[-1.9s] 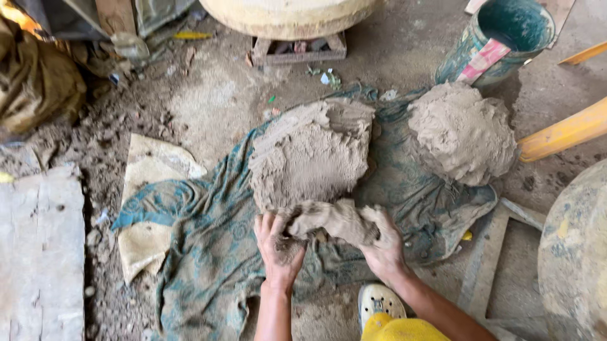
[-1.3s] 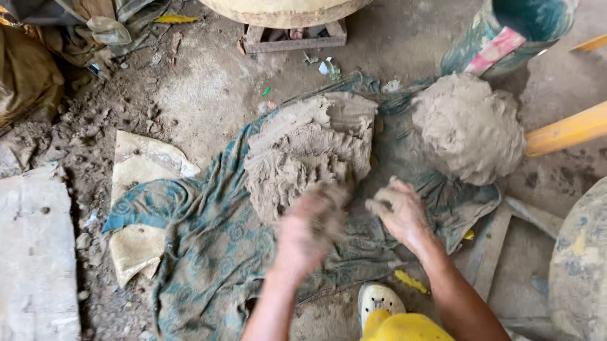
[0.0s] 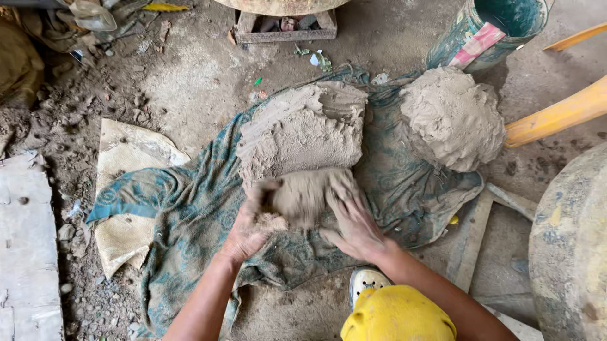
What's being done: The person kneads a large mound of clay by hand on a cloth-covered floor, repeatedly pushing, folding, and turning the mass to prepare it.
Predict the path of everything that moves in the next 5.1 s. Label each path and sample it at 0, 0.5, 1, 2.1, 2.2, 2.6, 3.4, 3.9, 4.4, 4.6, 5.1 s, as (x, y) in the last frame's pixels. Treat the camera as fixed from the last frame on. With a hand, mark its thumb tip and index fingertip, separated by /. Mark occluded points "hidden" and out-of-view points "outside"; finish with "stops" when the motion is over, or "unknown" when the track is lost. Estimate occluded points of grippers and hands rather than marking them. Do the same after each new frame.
kneaded lump of grey clay: (305, 196) (306, 194) (302, 172) (305, 172) (307, 173) (307, 173) (306, 178) (312, 179) (309, 185) (295, 181) (292, 182)
left hand: (300, 229)/(276, 177) (294, 216)/(281, 174) (281, 183)/(272, 147) (290, 192)/(273, 152) (291, 190)/(274, 152) (292, 190)/(275, 153) (295, 184)/(279, 148) (296, 188)/(280, 154) (290, 177)/(241, 143) (285, 201)/(220, 185) (283, 191)/(255, 184)
right hand: (322, 228)/(330, 186) (318, 216)/(318, 171) (328, 177)/(323, 144) (323, 178)/(324, 164) (324, 199)/(324, 185) (315, 209)/(314, 193) (328, 215)/(333, 211) (469, 164)/(477, 157) (321, 163)/(332, 110) (310, 167)/(311, 129) (309, 185)/(314, 142)

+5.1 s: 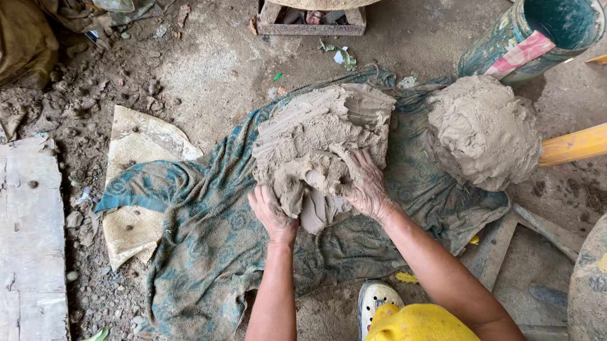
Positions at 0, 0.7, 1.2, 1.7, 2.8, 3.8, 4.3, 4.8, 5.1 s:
kneaded lump of grey clay: (309, 187) (304, 208) (373, 228) (578, 80) hidden hidden hidden hidden hidden
left hand: (297, 193)/(269, 183) (290, 221)/(267, 216) (355, 253)/(324, 220) (445, 85)/(475, 23) (333, 194)/(324, 147) stops
right hand: (328, 193)/(335, 146) (326, 234)/(327, 179) (406, 244)/(414, 208) (468, 165)/(490, 139) (480, 136)/(475, 117) (554, 116)/(552, 117) (591, 88)/(603, 77) (461, 97)/(460, 89) (461, 130)/(454, 111)

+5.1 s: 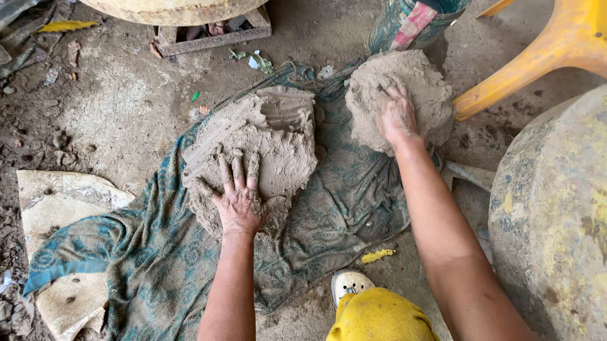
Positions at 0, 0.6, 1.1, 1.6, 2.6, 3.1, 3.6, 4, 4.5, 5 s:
thick slab of grey clay: hidden hidden hidden hidden (313, 151) (312, 153) (319, 163) (313, 213) (221, 156) (219, 180)
left hand: (278, 202)/(254, 158) (279, 200)/(254, 157) (264, 141)/(223, 108) (260, 137)/(234, 109) (273, 122)/(243, 109) (283, 159)/(250, 138) (283, 157)/(247, 133) (273, 154)/(233, 122) (164, 226)/(154, 209) (182, 200)/(171, 189)
right hand: (379, 105)/(369, 89) (372, 105)/(370, 86) (303, 166)/(278, 107) (296, 129)/(275, 80) (301, 111)/(289, 84) (297, 112)/(301, 104) (309, 146)/(318, 135) (311, 221)/(314, 187) (256, 277)/(250, 185) (306, 157)/(308, 111)

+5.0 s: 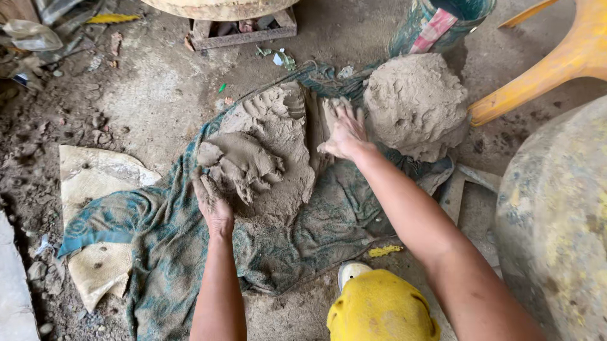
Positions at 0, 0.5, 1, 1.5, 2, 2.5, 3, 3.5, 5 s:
thick slab of grey clay: (242, 163) (245, 193) (251, 205) (243, 188) (239, 171) (243, 168) (246, 162) (249, 158) (230, 161)
ragged chunk of grey clay: (320, 128) (317, 136) (324, 132) (322, 135) (337, 142) (341, 158) (334, 213) (321, 197) hidden
small piece of grey clay: hidden hidden hidden hidden hidden hidden (327, 169) (327, 169) (324, 156)
left hand: (206, 178)/(196, 169) (224, 201)/(219, 196) (219, 212)/(215, 210) (220, 192)/(218, 188) (218, 174)/(207, 175) (222, 171)/(208, 172) (222, 171)/(203, 172) (177, 185)/(175, 181) (268, 178)/(215, 152)
right hand: (324, 149)/(329, 106) (320, 131)/(318, 103) (332, 127)/(327, 107) (322, 125)/(321, 104) (335, 161)/(345, 149) (333, 156)/(337, 150) (344, 204)/(341, 193) (346, 141)/(454, 10) (323, 154)/(324, 154)

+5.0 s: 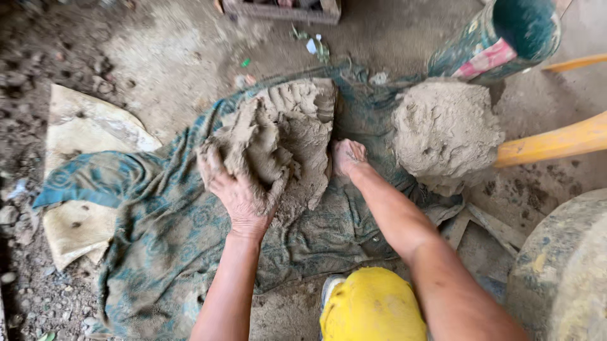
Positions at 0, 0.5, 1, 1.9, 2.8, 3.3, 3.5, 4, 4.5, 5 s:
thick slab of grey clay: (250, 152) (246, 155) (246, 155) (263, 181) (276, 180) (278, 162) (275, 143) (280, 157) (282, 159) (280, 154)
small piece of grey clay: (340, 159) (341, 211) (456, 126) hidden hidden hidden hidden hidden hidden hidden
left hand: (287, 178)/(239, 142) (188, 197)/(131, 160) (153, 186)/(131, 157) (289, 211)/(233, 161) (263, 208)/(234, 170) (270, 180)/(240, 134) (264, 142)/(243, 116) (273, 182)/(243, 148) (302, 205)/(243, 168) (260, 170)/(228, 143)
right hand: (339, 158)/(340, 157) (337, 205)/(341, 181) (370, 146)/(398, 94) (324, 172)/(350, 132) (318, 212)/(321, 164) (315, 133)/(305, 121) (296, 120)/(292, 103) (294, 143)/(298, 114) (294, 143)/(300, 117) (309, 133)/(305, 116)

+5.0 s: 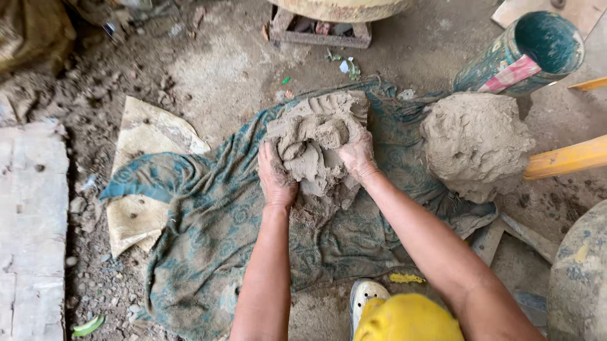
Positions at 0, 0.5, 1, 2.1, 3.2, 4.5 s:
thick slab of grey clay: (313, 152) (326, 225) (326, 179) (312, 161) (305, 157) (310, 195)
left hand: (293, 167)/(267, 140) (305, 225)/(289, 204) (323, 203)/(310, 145) (306, 180)/(253, 140) (278, 160)/(266, 146) (282, 199)/(267, 190)
right hand: (340, 135)/(336, 120) (343, 238)/(358, 219) (360, 200)/(379, 160) (349, 132)/(336, 129) (338, 141)/(336, 128) (325, 197)/(337, 183)

